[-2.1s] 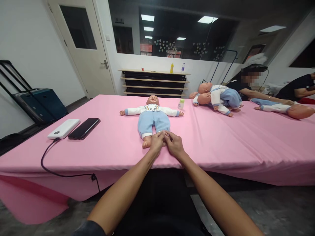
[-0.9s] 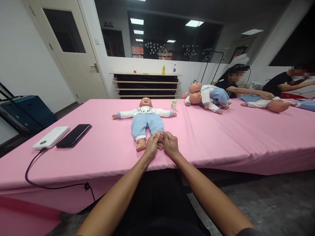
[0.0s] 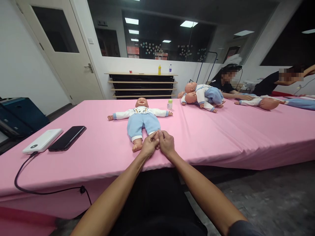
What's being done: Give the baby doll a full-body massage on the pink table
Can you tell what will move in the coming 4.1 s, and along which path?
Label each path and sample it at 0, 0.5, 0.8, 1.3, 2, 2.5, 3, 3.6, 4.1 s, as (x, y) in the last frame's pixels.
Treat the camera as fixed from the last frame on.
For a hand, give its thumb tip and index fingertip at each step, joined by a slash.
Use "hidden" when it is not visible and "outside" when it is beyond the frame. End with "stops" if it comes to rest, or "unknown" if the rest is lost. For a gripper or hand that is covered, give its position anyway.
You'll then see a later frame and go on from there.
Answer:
left hand: (161, 139)/(159, 130) (156, 135)/(158, 131) (158, 137)/(159, 132) (155, 144)/(156, 137) (137, 144)/(137, 136) (134, 141)/(136, 135) stops
right hand: (160, 132)/(158, 136) (157, 134)/(157, 134) (163, 132)/(159, 136) (162, 133)/(160, 138) (137, 143)/(134, 137) (137, 142)/(132, 136) (138, 140)/(132, 137) (138, 139)/(134, 136) (138, 140)/(135, 137)

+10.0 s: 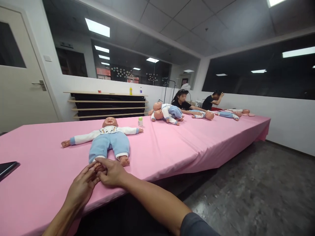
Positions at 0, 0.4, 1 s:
left hand: (97, 167)/(98, 161) (103, 168)/(100, 163) (107, 174)/(110, 170)
right hand: (99, 173)/(95, 159) (108, 171)/(105, 157) (119, 164)/(120, 163)

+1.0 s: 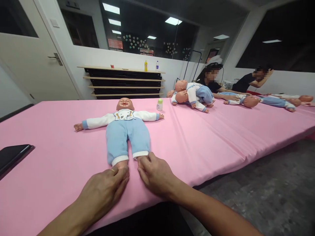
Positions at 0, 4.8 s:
left hand: (125, 178)/(129, 171) (117, 157)/(130, 150)
right hand: (140, 168)/(141, 164) (137, 148)/(141, 151)

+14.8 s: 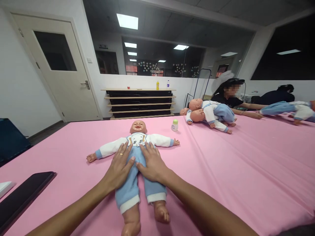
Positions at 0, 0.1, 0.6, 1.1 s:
left hand: (133, 160)/(132, 147) (136, 158)/(134, 146) (133, 124)/(131, 120) (132, 122)/(134, 125)
right hand: (138, 163)/(143, 142) (137, 164)/(141, 145) (143, 126)/(145, 121) (142, 121)/(141, 123)

